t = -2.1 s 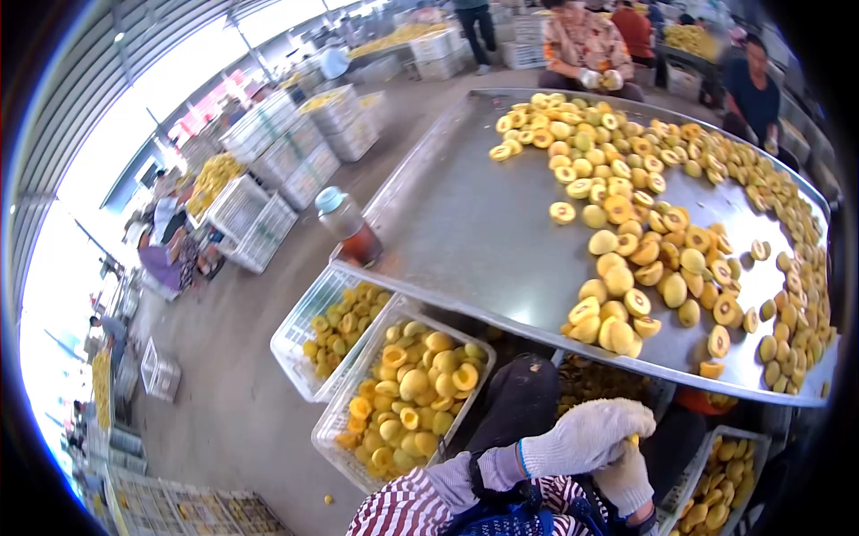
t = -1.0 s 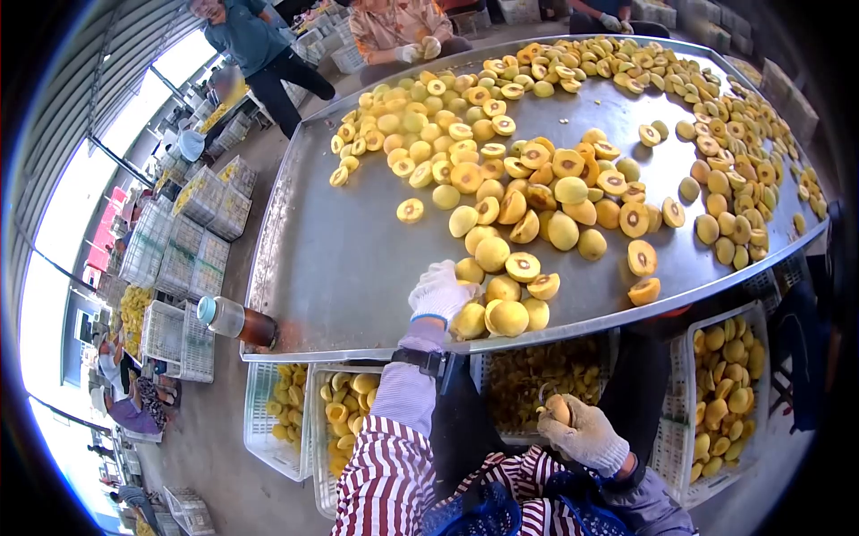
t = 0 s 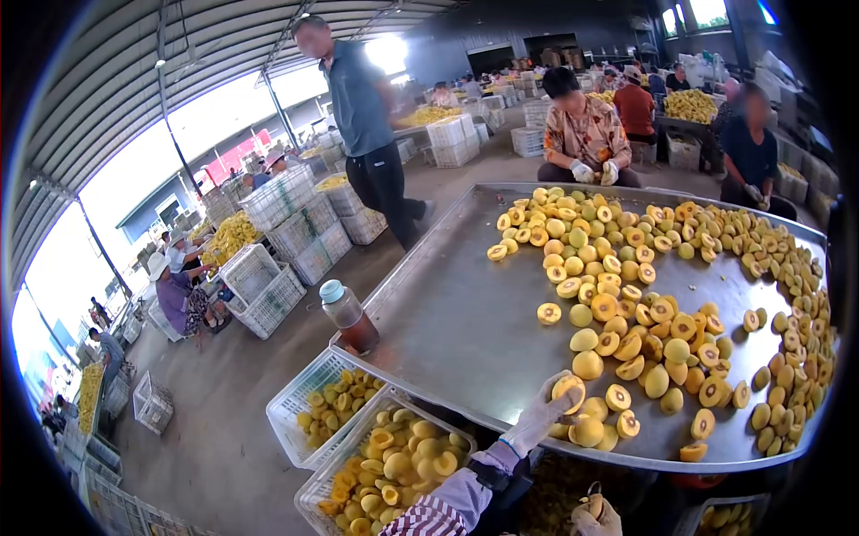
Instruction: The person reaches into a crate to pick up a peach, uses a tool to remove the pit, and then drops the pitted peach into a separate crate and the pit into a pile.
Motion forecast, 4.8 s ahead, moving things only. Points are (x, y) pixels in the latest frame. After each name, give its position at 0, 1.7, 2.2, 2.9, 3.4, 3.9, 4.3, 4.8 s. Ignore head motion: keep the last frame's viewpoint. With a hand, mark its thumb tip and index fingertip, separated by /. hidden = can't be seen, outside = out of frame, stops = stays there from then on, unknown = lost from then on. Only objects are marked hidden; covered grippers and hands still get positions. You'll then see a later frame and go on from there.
wooden-handled pitting tool: (595, 502) hidden hidden hidden (566, 517) (562, 519) (564, 508) (563, 504)
yellow peach half: (568, 393) hidden hidden (559, 398) (549, 397) (478, 375) (472, 390) (519, 426)

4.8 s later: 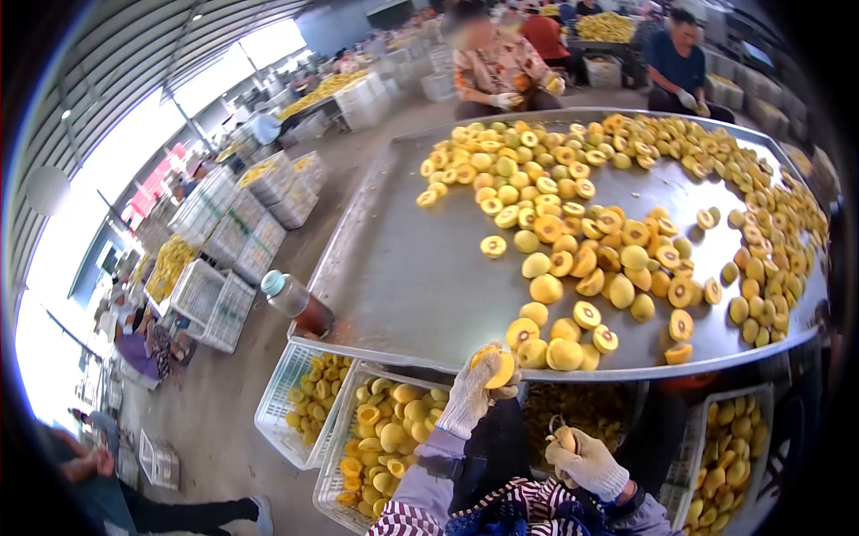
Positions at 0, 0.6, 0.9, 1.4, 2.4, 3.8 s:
wooden-handled pitting tool: (562, 435) (583, 424) (584, 428) (609, 421) (611, 430) (606, 438)
yellow peach half: (493, 367) (573, 401) (588, 410) (594, 411) (589, 407) (613, 419)
left hand: (489, 356)/(496, 345) (561, 383)/(576, 364) (583, 398)/(587, 371) (589, 390)/(597, 372) (586, 386)/(592, 371) (620, 403)/(626, 387)
right hand: (550, 452)/(551, 448) (567, 441)/(579, 434) (569, 445)/(576, 435) (588, 437)/(593, 423) (590, 442)/(597, 428) (587, 457)/(584, 467)

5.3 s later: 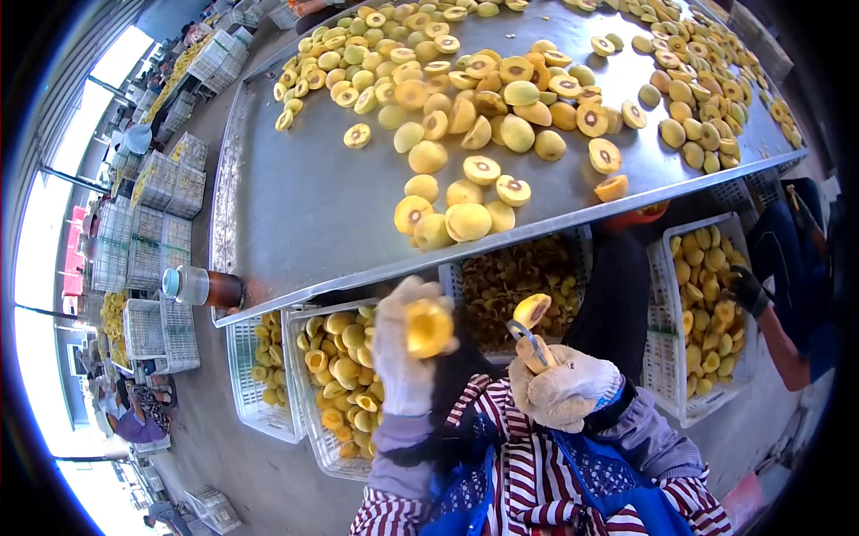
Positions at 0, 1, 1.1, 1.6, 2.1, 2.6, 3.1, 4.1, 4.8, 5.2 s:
wooden-handled pitting tool: (530, 347) (498, 305) (496, 307) (501, 322) (522, 315) (506, 331) (503, 333) hidden (475, 392) (491, 358)
yellow peach half: (413, 214) (426, 245) (443, 256) (487, 292) (505, 286) (474, 296) (482, 309) (398, 364) (383, 367) hidden
left hand: (394, 303)/(415, 289) (390, 220)/(421, 208) (393, 230)/(438, 216) (445, 279)/(470, 242) (492, 270)/(491, 227) (445, 289)/(466, 253) (452, 315)/(459, 263) (405, 373)/(395, 358) (333, 359)/(365, 327) (398, 284)/(384, 268)
right hand: (528, 387)/(523, 401) (479, 332)/(483, 322) (477, 332)/(486, 318) (482, 348)/(488, 329) (503, 339)/(499, 341) (488, 355)/(489, 340) (478, 356)/(483, 349) (438, 368)/(434, 398) (492, 415)/(495, 422) (485, 390)/(493, 398)

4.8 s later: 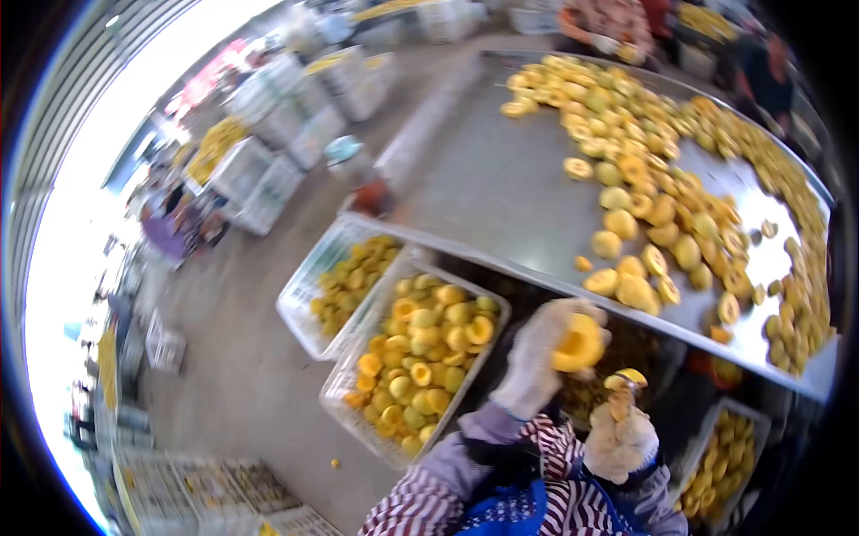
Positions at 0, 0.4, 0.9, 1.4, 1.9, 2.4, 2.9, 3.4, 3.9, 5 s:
wooden-handled pitting tool: (620, 401) (635, 384) (678, 366) (693, 350) (683, 354) (680, 367) (693, 387) (694, 391) (682, 397) (678, 379)
yellow peach half: (654, 260) (654, 260) (662, 270) (696, 306) (698, 327) (705, 336) (708, 367) (713, 359) (713, 376) hidden
yellow peach half: (667, 289) (667, 289) (667, 289) (667, 289) (667, 289) (667, 289) (667, 289) (667, 289) (667, 289) (685, 305)
left hand: (556, 310)/(580, 306) (579, 297)/(575, 278) (669, 274)/(665, 247) (710, 298)/(707, 283) (711, 300)/(707, 292) (715, 326)/(711, 305) (725, 347)/(720, 348) (723, 355)/(724, 343) (729, 333)/(729, 354) (709, 305)/(703, 290)
right hand: (622, 424)/(616, 432) (624, 404)/(618, 415) (667, 374)/(661, 390) (685, 350)/(675, 351) (678, 358)/(676, 345) (669, 372)/(661, 369) (683, 397)/(670, 414) (681, 400)/(673, 424) (685, 417)/(670, 431) (670, 381)/(662, 389)

